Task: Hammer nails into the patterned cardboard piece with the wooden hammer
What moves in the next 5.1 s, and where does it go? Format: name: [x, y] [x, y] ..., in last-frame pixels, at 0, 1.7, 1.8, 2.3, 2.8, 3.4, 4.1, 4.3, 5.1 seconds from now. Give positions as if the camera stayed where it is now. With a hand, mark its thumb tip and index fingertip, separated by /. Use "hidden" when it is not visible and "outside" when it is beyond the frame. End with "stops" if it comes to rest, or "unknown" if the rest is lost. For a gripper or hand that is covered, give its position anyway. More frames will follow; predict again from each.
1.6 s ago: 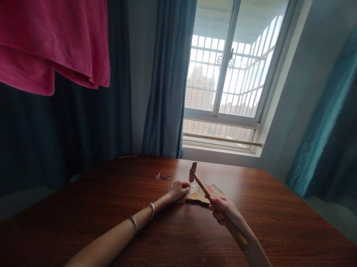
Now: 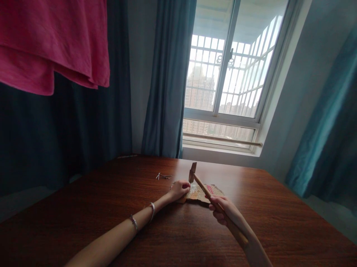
wooden-handled hammer: [214, 202] hidden [230, 202] stops
left hand: [190, 188]/[191, 189] [189, 188]/[190, 188] [189, 188]/[190, 188] [189, 188]/[190, 189] [190, 189]/[190, 188] [177, 174]/[181, 170] [146, 170]/[148, 171] stops

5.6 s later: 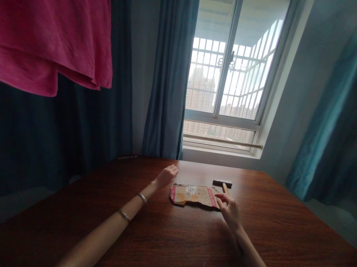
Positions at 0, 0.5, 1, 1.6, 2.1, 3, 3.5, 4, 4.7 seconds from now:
wooden-handled hammer: [229, 205] [229, 205] [229, 205] [229, 205] [229, 205] [229, 205] [229, 205] [231, 206] [231, 198]
small metal nail: hidden [196, 196] [203, 178] [193, 188] stops
left hand: [176, 174]/[176, 176] [196, 199]/[202, 197] [187, 181]/[192, 172] [187, 187]/[190, 178] [188, 188]/[191, 180] [194, 187]/[194, 186] stops
right hand: [218, 197]/[215, 196] [206, 195]/[202, 194] [203, 181]/[201, 179] [195, 187]/[192, 187] [195, 187]/[192, 187] [194, 190]/[191, 190] [198, 191]/[194, 188] [230, 205]/[230, 205] [226, 194]/[226, 194]

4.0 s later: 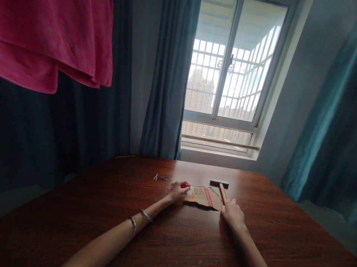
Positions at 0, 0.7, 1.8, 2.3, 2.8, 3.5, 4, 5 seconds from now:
wooden-handled hammer: [227, 205] [228, 197] [214, 202] stops
right hand: [226, 205]/[227, 205] [223, 194]/[223, 194] [209, 206]/[206, 203] stops

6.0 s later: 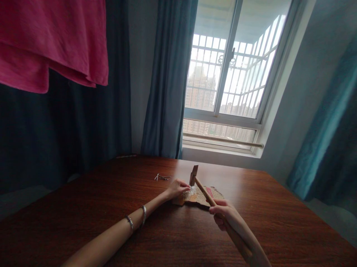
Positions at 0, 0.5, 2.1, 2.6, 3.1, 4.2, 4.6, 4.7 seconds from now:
right hand: [211, 210]/[210, 208] [210, 208]/[210, 206] [204, 202]/[205, 211] [206, 202]/[208, 212] stops

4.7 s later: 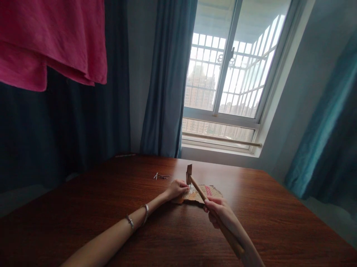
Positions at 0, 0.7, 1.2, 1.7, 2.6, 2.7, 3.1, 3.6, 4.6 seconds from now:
wooden-handled hammer: [210, 206] [210, 206] [209, 206] [209, 207] [219, 202] [222, 201] [232, 202] [234, 204] [233, 204]
left hand: [190, 188]/[187, 192] [190, 188]/[188, 193] [190, 189]/[187, 192] [190, 189]/[187, 193] [189, 189]/[189, 189] [189, 189]/[189, 189] [186, 192]/[188, 188] [172, 178]/[176, 177] [158, 177]/[156, 177]
right hand: [206, 199]/[207, 208] [206, 198]/[207, 208] [205, 198]/[207, 207] [205, 200]/[207, 209] [214, 195]/[215, 201] [217, 195]/[216, 200] [229, 198]/[227, 199] [233, 203]/[229, 199] [232, 206]/[232, 201]

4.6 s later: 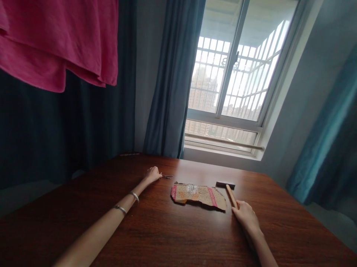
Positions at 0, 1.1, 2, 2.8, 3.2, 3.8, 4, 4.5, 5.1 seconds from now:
small metal nail: [160, 176] [199, 187] [208, 185] [196, 187] stops
left hand: [162, 176]/[160, 176] [198, 186]/[197, 188] [189, 181]/[193, 176] [188, 189]/[193, 182] [189, 189]/[193, 182] [196, 190]/[197, 185] [196, 188]/[197, 185] stops
right hand: [235, 208]/[234, 203] [210, 199]/[206, 195] [209, 186]/[206, 186] [198, 185]/[195, 186] [197, 185]/[195, 186] [197, 188]/[195, 188] [197, 188]/[194, 188] [196, 188]/[194, 190] [214, 188]/[212, 186]

